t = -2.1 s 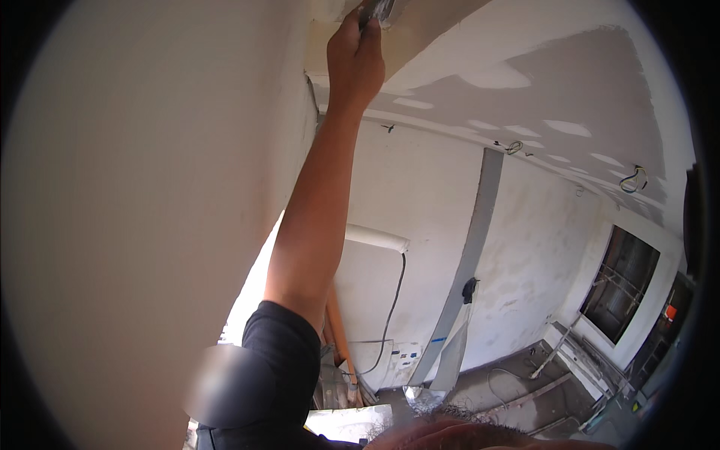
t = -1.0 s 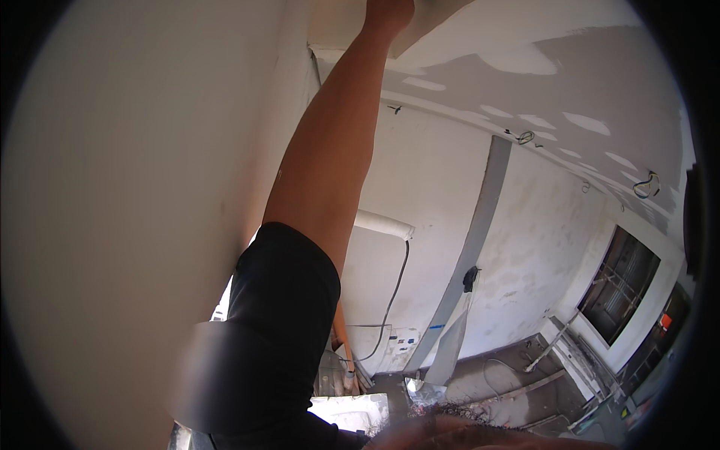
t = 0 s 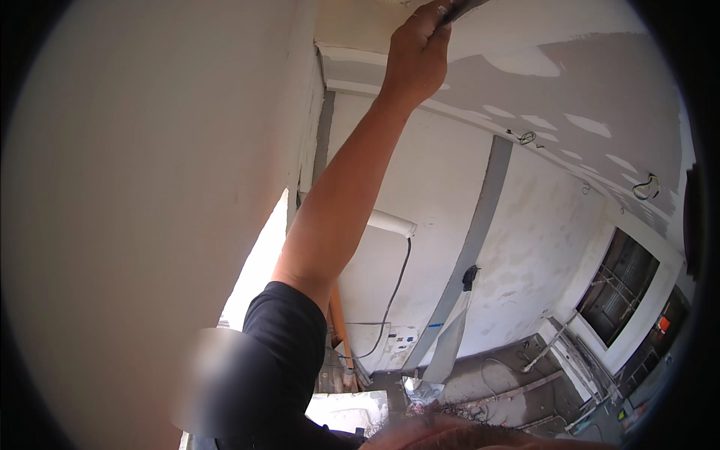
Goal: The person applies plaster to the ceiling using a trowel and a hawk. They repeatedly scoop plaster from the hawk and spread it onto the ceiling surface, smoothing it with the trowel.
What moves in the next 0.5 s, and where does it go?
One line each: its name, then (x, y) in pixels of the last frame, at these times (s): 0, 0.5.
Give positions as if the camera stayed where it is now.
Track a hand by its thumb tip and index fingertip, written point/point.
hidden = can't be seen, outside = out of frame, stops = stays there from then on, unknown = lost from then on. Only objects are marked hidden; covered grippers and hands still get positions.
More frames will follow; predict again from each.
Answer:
dark rectangular plastering blade: (461, 9) (461, 25)
left hand: (447, 24)/outside (445, 42)/(448, 21)

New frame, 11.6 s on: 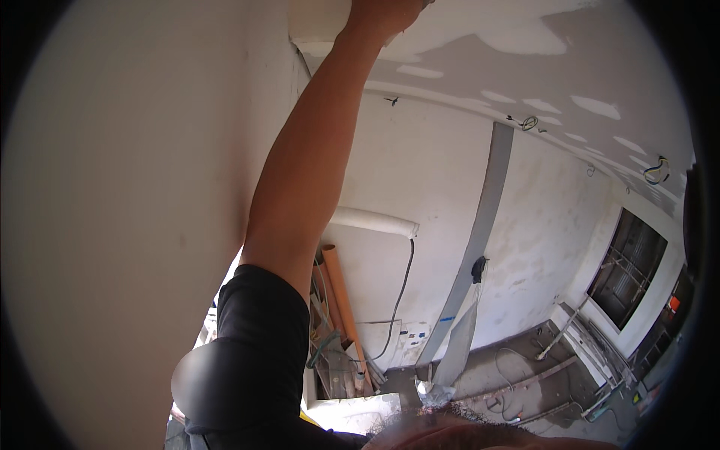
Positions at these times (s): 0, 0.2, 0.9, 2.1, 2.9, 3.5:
dark rectangular plastering blade: (428, 3) (432, 1) hidden (377, 18) (381, 24) (385, 18)

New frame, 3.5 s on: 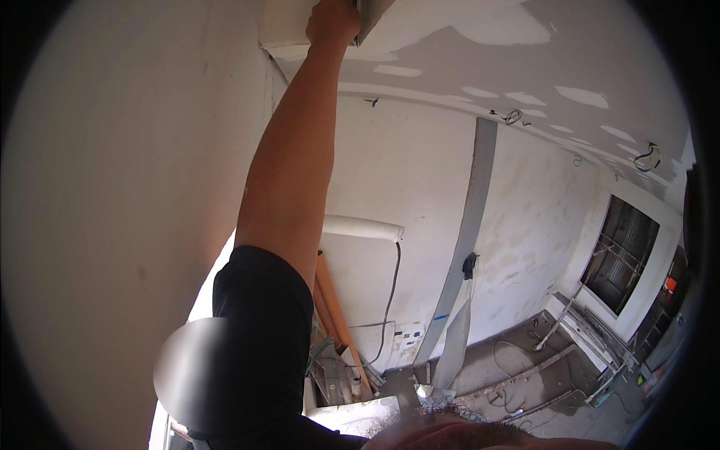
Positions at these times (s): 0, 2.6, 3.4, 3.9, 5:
dark rectangular plastering blade: (358, 20) hidden hidden (343, 42) (342, 42)

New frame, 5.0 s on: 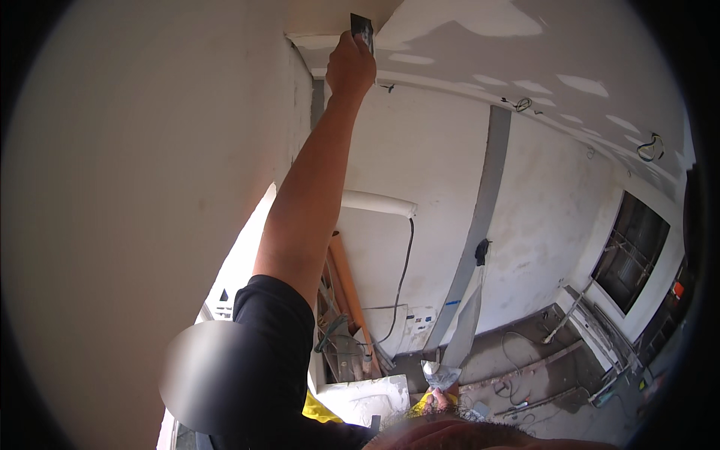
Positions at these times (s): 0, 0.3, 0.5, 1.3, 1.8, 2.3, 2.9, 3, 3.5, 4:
dark rectangular plastering blade: (362, 34) (359, 80) (372, 176) (393, 278) (390, 325) (397, 337) (385, 330) (383, 330) (379, 328) (359, 262)
wide putty knife with yellow handle: (440, 380) (444, 377) (463, 338) (436, 308) (473, 317) (426, 358) (429, 363) (428, 365) (437, 356) (427, 363)
left hand: (362, 36)/(355, 37) (341, 79)/(349, 82) (354, 181)/(357, 174) (379, 290)/(380, 277) (377, 323)/(381, 318) (382, 336)/(388, 328) (372, 331)/(374, 321) (370, 331)/(371, 320) (372, 337)/(369, 326) (349, 267)/(342, 251)
right hand: (432, 393)/(428, 395) (447, 385)/(439, 387) (467, 353)/(453, 355) (445, 325)/(427, 330) (463, 340)/(456, 335) (426, 363)/(426, 346) (433, 382)/(430, 385) (436, 385)/(431, 386) (450, 371)/(439, 386) (440, 375)/(431, 391)

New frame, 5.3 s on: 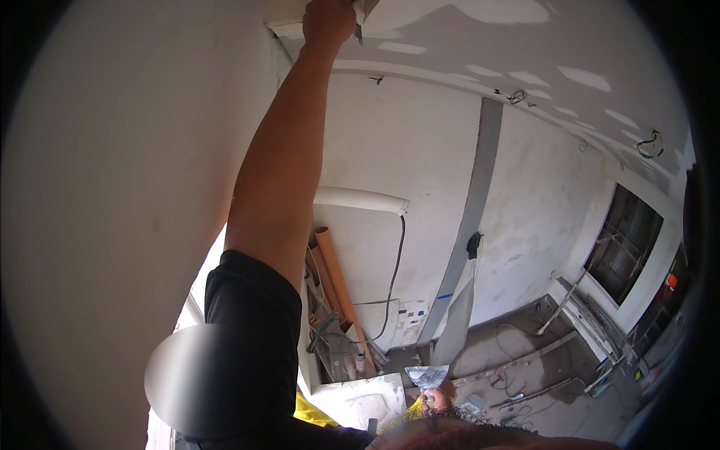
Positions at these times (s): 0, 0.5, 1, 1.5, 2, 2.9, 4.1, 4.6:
dark rectangular plastering blade: (359, 19) (362, 12) (368, 6) (373, 7) outside hidden (284, 163) (329, 275)
wide putty knife with yellow handle: (428, 380) (426, 379) (426, 380) (416, 374) (393, 344) (385, 341) (393, 349) (402, 364)
right hand: (430, 392)/(424, 390) (430, 389)/(422, 392) (428, 389)/(421, 391) (421, 382)/(413, 386) (400, 354)/(392, 356) (394, 351)/(386, 353) (400, 363)/(390, 361) (401, 379)/(394, 383)

